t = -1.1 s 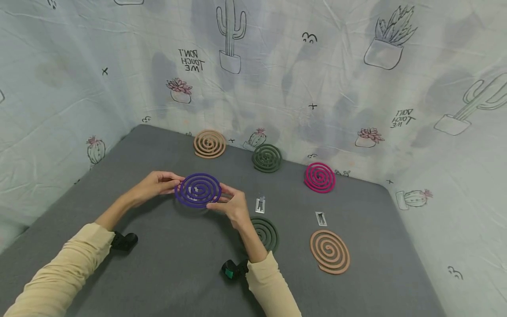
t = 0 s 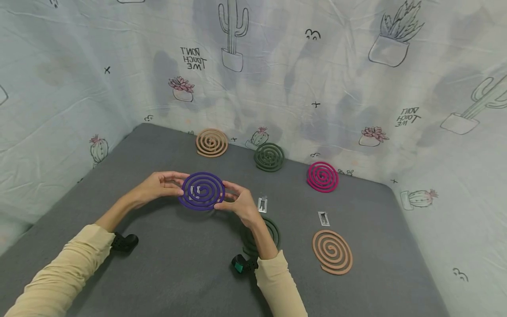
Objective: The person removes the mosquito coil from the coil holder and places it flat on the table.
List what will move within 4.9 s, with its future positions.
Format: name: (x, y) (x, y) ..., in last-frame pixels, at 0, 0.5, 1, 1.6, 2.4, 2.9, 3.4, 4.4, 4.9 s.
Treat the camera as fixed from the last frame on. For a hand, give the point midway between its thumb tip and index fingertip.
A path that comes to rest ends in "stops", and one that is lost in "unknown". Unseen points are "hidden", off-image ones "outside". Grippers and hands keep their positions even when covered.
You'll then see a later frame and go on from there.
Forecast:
purple mosquito coil: (203, 191) (203, 192) (205, 191) (203, 195) (203, 204) (197, 212) (193, 216) (188, 221) (189, 221)
left hand: (182, 186) (183, 186) (183, 186) (182, 192) (181, 204) (176, 211) (173, 214) (169, 217) (170, 218)
right hand: (216, 194) (216, 196) (217, 194) (216, 198) (214, 208) (209, 216) (204, 220) (203, 224) (204, 224)

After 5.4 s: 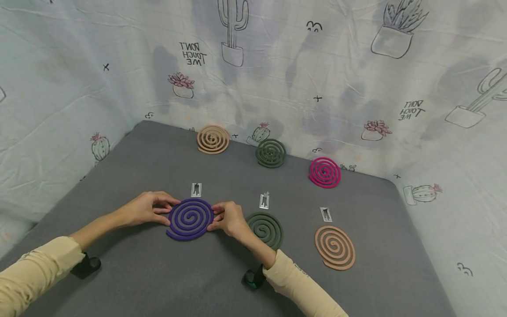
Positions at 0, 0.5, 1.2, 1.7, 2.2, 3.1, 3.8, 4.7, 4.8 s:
left hand: (171, 216) (171, 217) (172, 155) (187, 129) (190, 137) (199, 141) (198, 139) (198, 133) (198, 132)
right hand: (205, 221) (206, 222) (233, 156) (236, 132) (225, 141) (222, 144) (223, 144) (225, 139) (225, 138)

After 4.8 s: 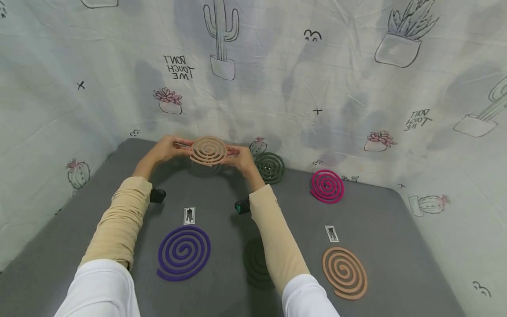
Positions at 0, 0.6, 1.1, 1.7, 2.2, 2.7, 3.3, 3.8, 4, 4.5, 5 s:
tan mosquito coil: (208, 151) (210, 154) (210, 160) (207, 165) (204, 169) (203, 174) (202, 176) (200, 178) stops
left hand: (189, 148) (189, 153) (189, 159) (188, 163) (184, 168) (184, 172) (183, 174) stops
right hand: (219, 153) (220, 157) (222, 164) (218, 168) (215, 173) (215, 177) (212, 179) (210, 183) stops

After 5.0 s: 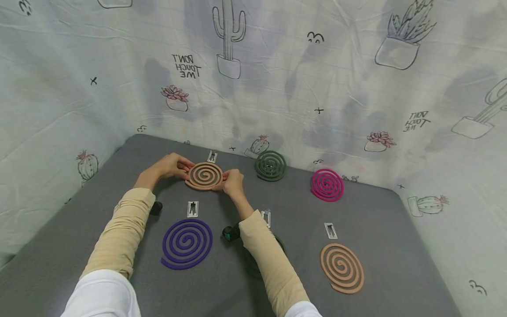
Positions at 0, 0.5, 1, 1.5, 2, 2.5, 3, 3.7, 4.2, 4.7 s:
left hand: (187, 173) (187, 173) (186, 173) (186, 173) (186, 173) (187, 173) (186, 172) (187, 156) (225, 157) (251, 157)
right hand: (213, 182) (213, 183) (213, 183) (212, 184) (212, 184) (216, 180) (216, 181) (236, 160) (275, 168) (296, 170)

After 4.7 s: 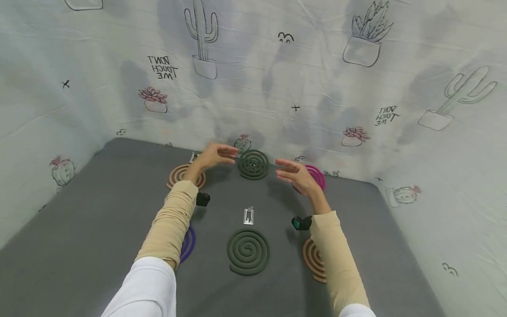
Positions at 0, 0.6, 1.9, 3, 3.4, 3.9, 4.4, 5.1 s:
dark green mosquito coil: (253, 164) (253, 164) (254, 166) (256, 162) (257, 162) (258, 166) (258, 169) (257, 177)
left hand: (232, 156) (238, 158) (239, 161) (240, 159) (241, 159) (241, 163) (242, 166) (241, 174)
right hand: (276, 167) (268, 169) (266, 168) (267, 166) (269, 166) (271, 169) (271, 172) (271, 180)

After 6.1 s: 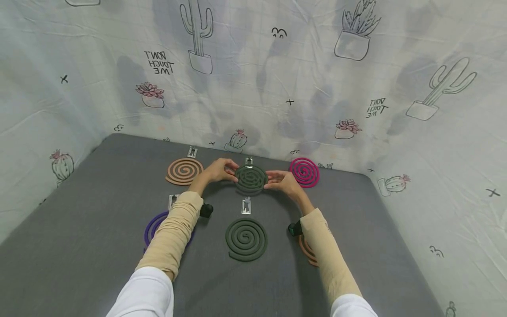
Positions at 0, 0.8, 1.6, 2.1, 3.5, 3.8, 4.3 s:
left hand: (234, 174) (233, 179) (233, 179) (233, 178) (230, 178) (233, 171) (250, 166)
right hand: (263, 181) (262, 185) (261, 185) (260, 185) (261, 184) (267, 180) (283, 178)

